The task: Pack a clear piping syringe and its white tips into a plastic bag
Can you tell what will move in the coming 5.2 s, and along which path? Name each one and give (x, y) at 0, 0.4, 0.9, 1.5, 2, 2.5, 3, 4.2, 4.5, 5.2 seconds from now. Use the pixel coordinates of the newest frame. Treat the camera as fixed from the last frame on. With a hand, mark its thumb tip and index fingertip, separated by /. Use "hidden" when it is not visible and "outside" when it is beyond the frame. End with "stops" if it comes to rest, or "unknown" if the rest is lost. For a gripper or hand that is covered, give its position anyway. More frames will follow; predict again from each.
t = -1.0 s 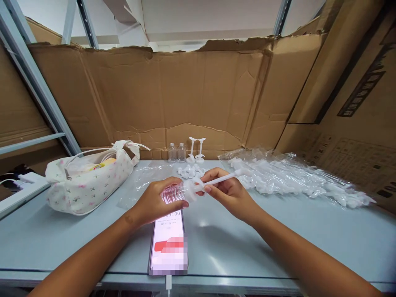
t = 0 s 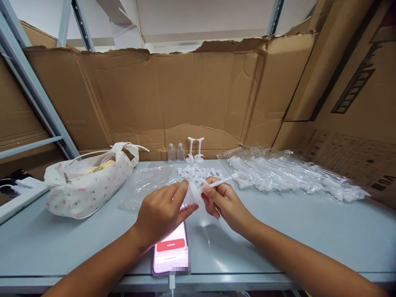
clear syringe barrel: (187, 195) (172, 186) (179, 194) (183, 181) (188, 175) (190, 175) (190, 175) (207, 151) (203, 160) (190, 183)
white syringe plunger with cap: (213, 185) (200, 170) (201, 184) (209, 179) (210, 174) (211, 173) (212, 173) (230, 159) (233, 164) (217, 176)
clear plastic bag: (142, 185) (142, 185) (142, 185) (142, 185) (142, 185) (142, 185) (147, 186) (141, 184) (155, 198) (197, 239)
left hand: (193, 204)/(189, 185) (183, 193)/(176, 176) (189, 201)/(184, 182) (178, 188)/(176, 172) (148, 205)/(155, 195) (141, 195)/(145, 184) (148, 195)/(146, 189) (139, 159)/(137, 161) unknown
right hand: (204, 185)/(209, 198) (223, 179)/(200, 175) (210, 181)/(198, 175) (211, 175)/(207, 180) (215, 170)/(211, 174) (216, 169)/(213, 174) (216, 170)/(212, 174) (235, 155)/(231, 155) (235, 158)/(229, 162) (221, 167)/(212, 176)

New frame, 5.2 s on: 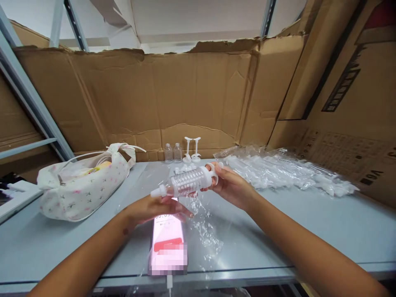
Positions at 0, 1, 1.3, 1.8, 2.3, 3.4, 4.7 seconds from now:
clear syringe barrel: (186, 181) (207, 175) (202, 192) (200, 210) (208, 222) (215, 232) (245, 200)
white syringe plunger with cap: (212, 174) (227, 160) (217, 172) (207, 184) (214, 188) (217, 189) (226, 194)
clear plastic bag: (189, 235) (187, 239) (187, 243) (183, 242) (200, 241) (216, 205) (248, 214)
left hand: (185, 205)/(195, 197) (188, 196)/(182, 199) (191, 202)/(185, 202) (194, 204)/(188, 205) (205, 192)/(199, 197) (217, 142)/(210, 151) (201, 184)/(209, 165)
right hand: (216, 165)/(207, 174) (231, 151)/(221, 156) (219, 161)/(211, 169) (207, 173)/(210, 181) (211, 178)/(213, 183) (249, 201)/(214, 153) (244, 208)/(227, 201)

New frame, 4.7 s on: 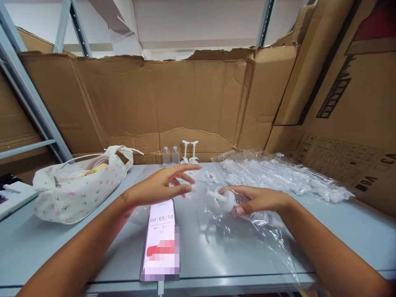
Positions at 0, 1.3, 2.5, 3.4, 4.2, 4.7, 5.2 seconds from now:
clear syringe barrel: (238, 205) (244, 178) (236, 223) (235, 223) (232, 193) (224, 194) (220, 199)
white syringe plunger with cap: (220, 198) (230, 163) (209, 211) (208, 211) (212, 182) (211, 172) (215, 169)
clear plastic bag: (238, 219) (232, 175) (227, 229) (226, 231) (207, 186) (205, 178) (211, 179)
handful of white piping tips: hidden (190, 174) (168, 192) (181, 199) (208, 212) (217, 221) (207, 218)
left hand: (194, 188)/(202, 170) (195, 187)/(196, 186) (179, 200)/(175, 204) (188, 210)/(195, 198) (176, 169)/(177, 159) (217, 225)/(214, 202) (207, 218)/(207, 198)
right hand: (237, 213)/(221, 205) (236, 177)/(226, 168) (225, 230)/(213, 218) (224, 232)/(211, 218) (222, 204)/(214, 179) (212, 193)/(212, 172) (212, 187)/(213, 170)

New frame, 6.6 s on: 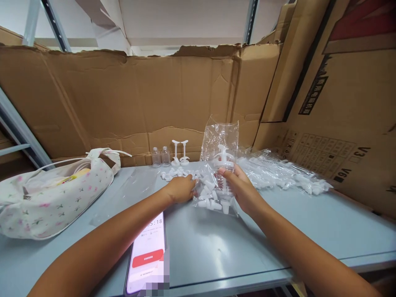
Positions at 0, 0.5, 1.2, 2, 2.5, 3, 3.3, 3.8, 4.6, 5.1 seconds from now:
clear syringe barrel: (225, 181) (227, 180) (221, 187) (217, 224) (216, 224) (213, 216) (203, 226) (209, 254) (207, 262) (211, 270)
white syringe plunger with cap: (223, 154) (226, 153) (215, 162) (191, 207) (189, 207) (198, 185) (193, 191) (204, 212) (197, 218) (199, 226)
clear plastic bag: (218, 167) (220, 166) (214, 172) (205, 228) (205, 228) (199, 202) (191, 208) (197, 244) (196, 249) (199, 253)
handful of white piping tips: (209, 198) (211, 196) (212, 207) (231, 257) (229, 258) (207, 247) (189, 256) (187, 293) (186, 296) outside
small handful of white piping tips: (192, 180) (190, 177) (186, 177) (158, 183) (164, 188) (195, 226) (182, 232) (186, 252) (184, 264) (188, 276)
left hand: (197, 193)/(197, 186) (189, 187)/(193, 180) (184, 187)/(188, 188) (162, 181)/(165, 181) (166, 187)/(171, 184) (175, 196)/(180, 186) (182, 222)/(187, 198) (183, 242)/(195, 209) (182, 213)/(186, 200) (174, 192)/(176, 179)
right hand: (221, 168)/(219, 164) (221, 166)/(221, 159) (214, 175)/(213, 166) (205, 226)/(190, 204) (205, 227)/(190, 202) (205, 209)/(196, 181) (203, 210)/(190, 187) (203, 192)/(196, 182) (202, 187)/(192, 185) (201, 187)/(190, 188)

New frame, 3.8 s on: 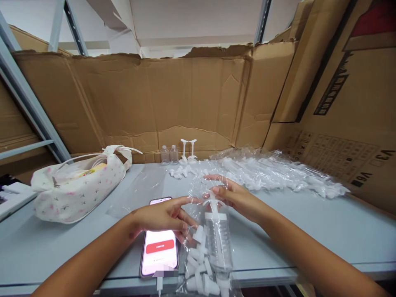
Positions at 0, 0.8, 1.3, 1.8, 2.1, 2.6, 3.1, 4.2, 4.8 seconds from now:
clear syringe barrel: (218, 244) (216, 252) (221, 259) (223, 270) (210, 276) (223, 266) (227, 263) (227, 279) (229, 272)
white syringe plunger with cap: (214, 206) (206, 212) (209, 219) (211, 230) (205, 237) (211, 228) (214, 225) (209, 249) (209, 236)
clear plastic bag: (207, 235) (206, 239) (209, 243) (208, 243) (201, 243) (208, 241) (212, 241) (210, 258) (215, 254)
handful of white piping tips: (199, 276) (197, 279) (203, 280) (203, 285) (187, 284) (202, 283) (209, 282) hidden hidden
small handful of white piping tips: (199, 239) (196, 249) (200, 260) hidden hidden hidden hidden hidden hidden
left hand: (194, 231)/(205, 203) (194, 206)/(196, 195) (185, 187)/(187, 175) (186, 193)/(193, 189) (182, 192)/(187, 193) (180, 191)/(183, 192) (190, 197)/(185, 195) (201, 214)/(197, 222) (199, 207)/(196, 216)
right hand: (213, 187)/(206, 178) (212, 184)/(201, 182) (211, 183)/(200, 184) (215, 184)/(207, 179) (215, 192)/(206, 181) (218, 187)/(211, 187) (220, 185)/(213, 189) (202, 202)/(195, 193) (203, 202)/(209, 209)

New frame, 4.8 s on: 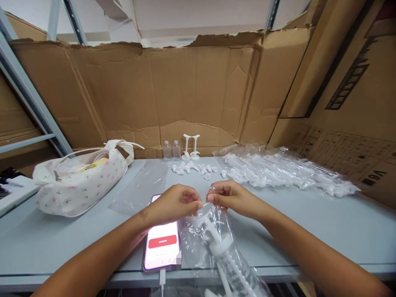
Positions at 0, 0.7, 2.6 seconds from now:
clear syringe barrel: (235, 271) (245, 254) hidden
white syringe plunger with cap: (214, 233) (226, 218) (272, 149)
clear plastic bag: (220, 252) (231, 242) (264, 153)
left hand: (204, 204)/(200, 213) (203, 194)/(210, 197) (158, 186)/(160, 179)
right hand: (208, 199)/(214, 206) (222, 184)/(222, 189) (275, 150)/(279, 147)

